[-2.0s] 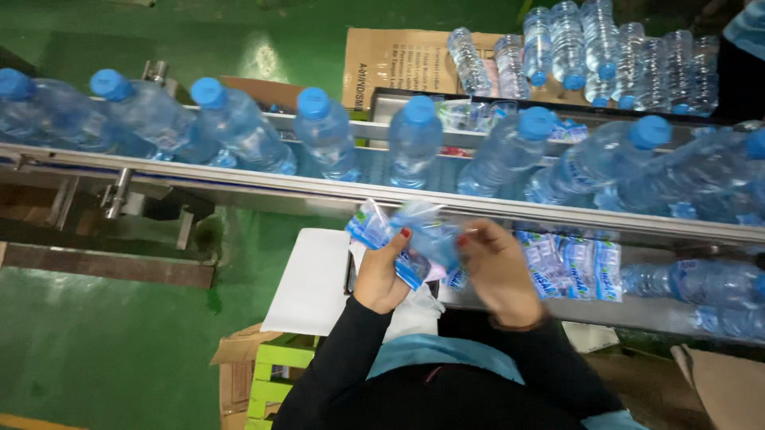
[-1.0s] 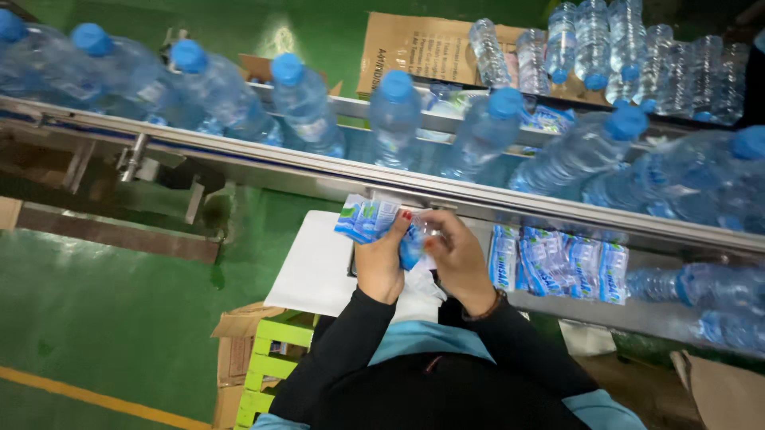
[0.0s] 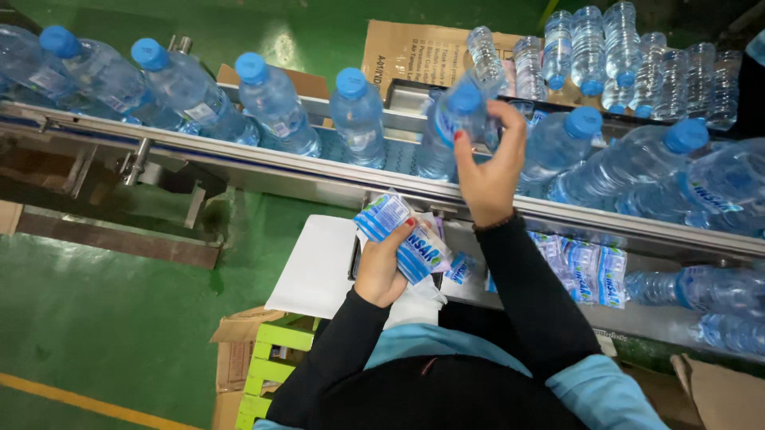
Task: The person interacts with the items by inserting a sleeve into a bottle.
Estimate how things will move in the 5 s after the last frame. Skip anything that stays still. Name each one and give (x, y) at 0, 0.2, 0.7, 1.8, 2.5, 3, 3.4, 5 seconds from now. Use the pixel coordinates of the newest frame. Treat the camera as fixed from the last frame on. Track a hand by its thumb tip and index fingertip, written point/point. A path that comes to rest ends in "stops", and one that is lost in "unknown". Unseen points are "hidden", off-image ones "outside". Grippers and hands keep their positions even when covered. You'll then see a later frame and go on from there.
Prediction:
stack of blue label sleeves: (403, 236) (391, 224) (287, 133) (311, 211) (313, 222) (361, 227) (348, 228) (398, 228)
blue label sleeve: (461, 111) (420, 104) (358, 115) (238, 116) hidden hidden hidden hidden
blue label sleeve: hidden hidden hidden (361, 150) (219, 105) (219, 105) hidden hidden
blue label sleeve: hidden hidden hidden hidden hidden (478, 167) (382, 126) hidden
left hand: (412, 230)/(411, 221) (401, 224)/(408, 211) (329, 148)/(323, 127) (329, 202)/(338, 191) (338, 214)/(334, 208) (370, 215)/(376, 209) (353, 217)/(354, 209) (411, 218)/(421, 208)
right hand: (466, 141)/(490, 113) (462, 114)/(456, 112) (355, 123)/(382, 90) (448, 176)/(442, 171) (343, 229)/(370, 181) (485, 186)/(489, 176) (366, 150)/(414, 97) (583, 199)/(587, 189)

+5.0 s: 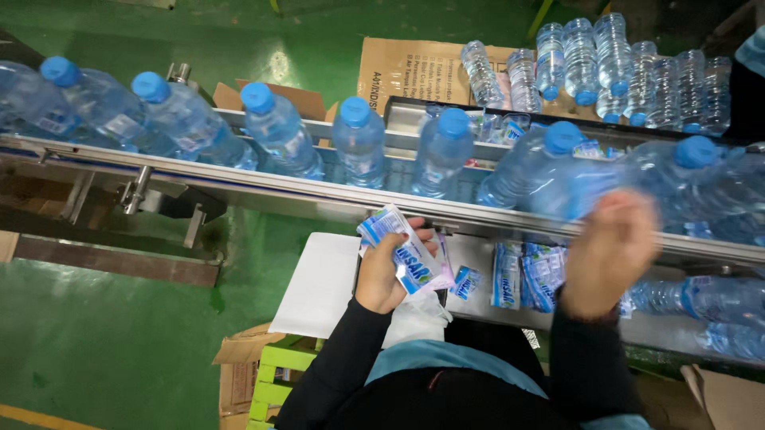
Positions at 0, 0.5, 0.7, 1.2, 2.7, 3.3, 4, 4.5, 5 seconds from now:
stack of blue label sleeves: (400, 247) (405, 243) (424, 239) (472, 253) (530, 265) (522, 267) (492, 267) (450, 252) (401, 249)
blue label sleeve: (574, 191) (454, 171) (454, 171) hidden hidden hidden hidden hidden hidden
blue label sleeve: hidden hidden (461, 261) (562, 169) hidden hidden hidden hidden hidden
blue label sleeve: hidden hidden hidden hidden (588, 270) (690, 177) hidden hidden hidden
blue label sleeve: hidden hidden hidden hidden hidden hidden (559, 168) (410, 170) hidden
blue label sleeve: hidden hidden hidden hidden hidden hidden hidden (529, 121) (434, 162)
left hand: (413, 237)/(422, 225) (432, 237)/(429, 230) (467, 242)/(459, 231) (488, 244)/(487, 229) (568, 273)/(555, 258) (550, 263)/(549, 257) (518, 263)/(519, 257) (472, 244)/(474, 237) (420, 246)/(424, 228)
right hand: (585, 214)/(588, 203) (468, 224)/(504, 197) (487, 263)/(484, 259) (555, 177)/(608, 170) (608, 299)/(618, 282) (654, 180)/(748, 166) (549, 190)/(649, 145) (530, 135)/(549, 106) (422, 186)/(471, 122)

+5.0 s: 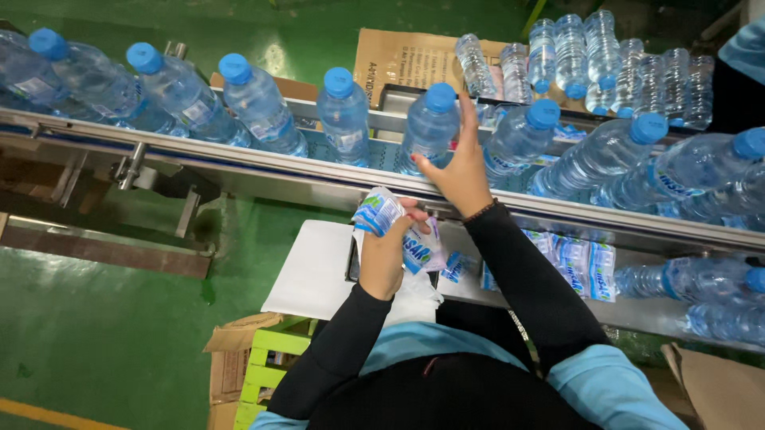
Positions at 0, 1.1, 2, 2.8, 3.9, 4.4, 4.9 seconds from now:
stack of blue label sleeves: (394, 227) (419, 231) (473, 232) (528, 255) (469, 235) (482, 239) (499, 213)
blue-capped water bottle: hidden hidden hidden outside (733, 193) (681, 168) hidden
left hand: (413, 224)/(417, 207) (440, 217)/(435, 208) (492, 221)/(487, 218) (536, 255)/(553, 249) (482, 228)/(485, 217) (497, 234)/(497, 231) (511, 204)/(512, 200)
right hand: (416, 165)/(465, 101) (461, 180)/(518, 141) (522, 189)/(584, 162) outside outside (658, 213)/(642, 241) outside

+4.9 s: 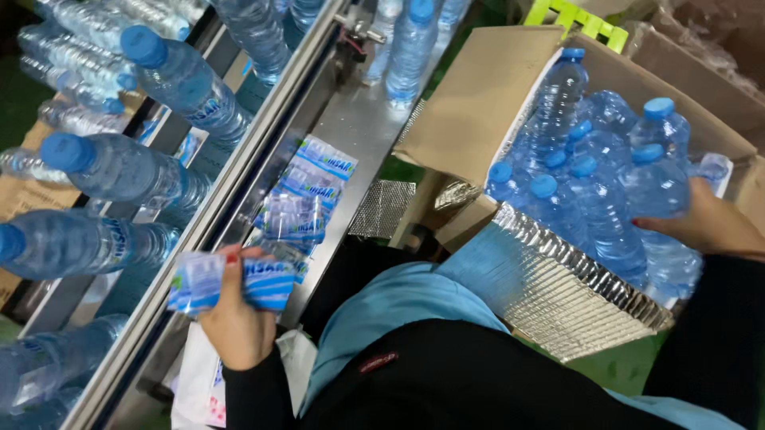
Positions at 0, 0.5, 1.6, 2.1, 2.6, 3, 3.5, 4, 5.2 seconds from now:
stack of blue label sleeves: (233, 282) (274, 302) (275, 314) (255, 306) (287, 284) (273, 285) (302, 265) (309, 272) (185, 388)
blue label sleeve: hidden hidden (220, 149) (204, 213) hidden hidden hidden hidden hidden
blue label sleeve: hidden hidden hidden (291, 288) (285, 132) (246, 194) hidden hidden hidden
blue-capped water bottle: (657, 203) (454, 94) hidden hidden hidden hidden hidden hidden hidden
left hand: (233, 266)/(234, 259) (283, 288)/(285, 275) (277, 302)/(275, 285) (283, 283)/(266, 278) (283, 274)/(290, 256) (279, 268)/(285, 260) (320, 248)/(320, 242) (325, 254)/(320, 242) (204, 375)/(188, 363)
right hand: (629, 229)/(693, 189) (441, 113)/(485, 89) (235, 155)/(255, 157) (292, 296)/(294, 274) (285, 139)/(299, 124) (263, 211)/(285, 152) (415, 106)/(410, 109) (316, 230)/(328, 234) (186, 276)/(177, 200)

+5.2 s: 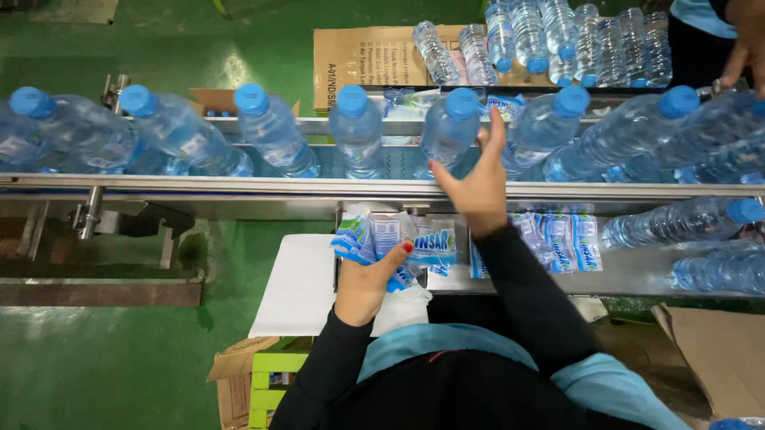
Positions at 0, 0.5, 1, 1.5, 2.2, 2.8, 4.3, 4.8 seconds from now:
stack of blue label sleeves: (388, 245) (438, 226) (444, 228) (416, 229) (456, 218) (443, 214) (372, 244) (319, 248)
blue label sleeve: hidden (637, 135) (506, 120) (433, 131) hidden hidden hidden hidden
blue label sleeve: hidden hidden hidden hidden hidden hidden (336, 100) (207, 147)
left hand: (411, 249)/(402, 230) (451, 226)/(467, 213) (462, 212)/(465, 208) (433, 213)/(426, 208) (463, 208)/(469, 198) (468, 206)/(467, 203) (380, 241)/(386, 225) (328, 240)/(326, 229)
right hand: (438, 171)/(501, 117) (657, 151)/(643, 169) (489, 145)/(565, 107) (417, 156)/(471, 97) (559, 127)/(570, 128) (534, 202)/(536, 204) (340, 122)/(353, 85) (332, 215)/(340, 172)

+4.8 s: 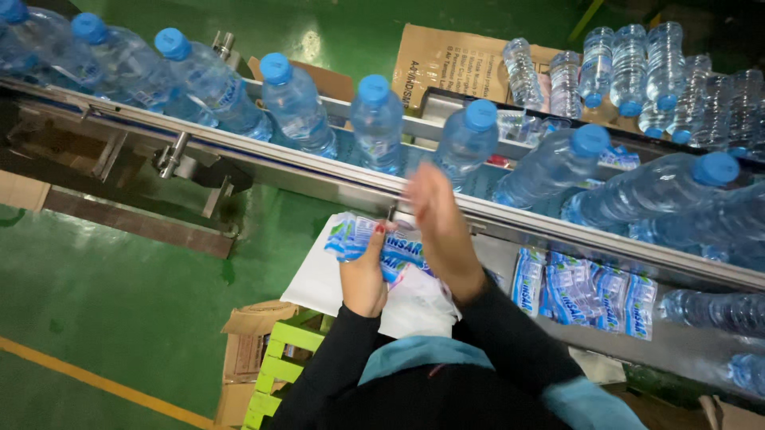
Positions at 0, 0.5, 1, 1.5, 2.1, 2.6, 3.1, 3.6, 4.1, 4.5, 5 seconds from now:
stack of blue label sleeves: (373, 244) (404, 237) (396, 227) (308, 243) (284, 63) (146, 60) (319, 269) (322, 232) (237, 235) (216, 239) (290, 219)
blue label sleeve: hidden hidden (426, 230) (483, 271) (403, 106) (344, 130) (203, 89) (203, 89) (203, 89) (203, 89) hidden
blue label sleeve: hidden hidden hidden hidden hidden hidden hidden (360, 244) (184, 47) (183, 98) hidden
blue-capped water bottle: hidden hidden hidden (287, 104) (210, 78) (193, 87) (412, 288) (418, 318) stops
left hand: (384, 238)/(384, 227) (417, 222)/(422, 230) (408, 229)/(411, 216) (313, 232)/(304, 227) (295, 85)/(254, 56) (182, 77)/(149, 59) (353, 273)/(343, 257) (339, 219)/(341, 219) (235, 225)/(242, 212) (217, 225)/(219, 217) (295, 211)/(308, 194)
right hand: (404, 218)/(420, 177) (581, 160)/(560, 185) (431, 221)/(433, 217) (493, 256)/(474, 276) (369, 121)/(385, 75) (301, 154)/(353, 82) (417, 327)/(402, 266) (365, 241)/(368, 235) (199, 64)/(217, 62) (185, 140)/(212, 89) (458, 130)/(457, 139)

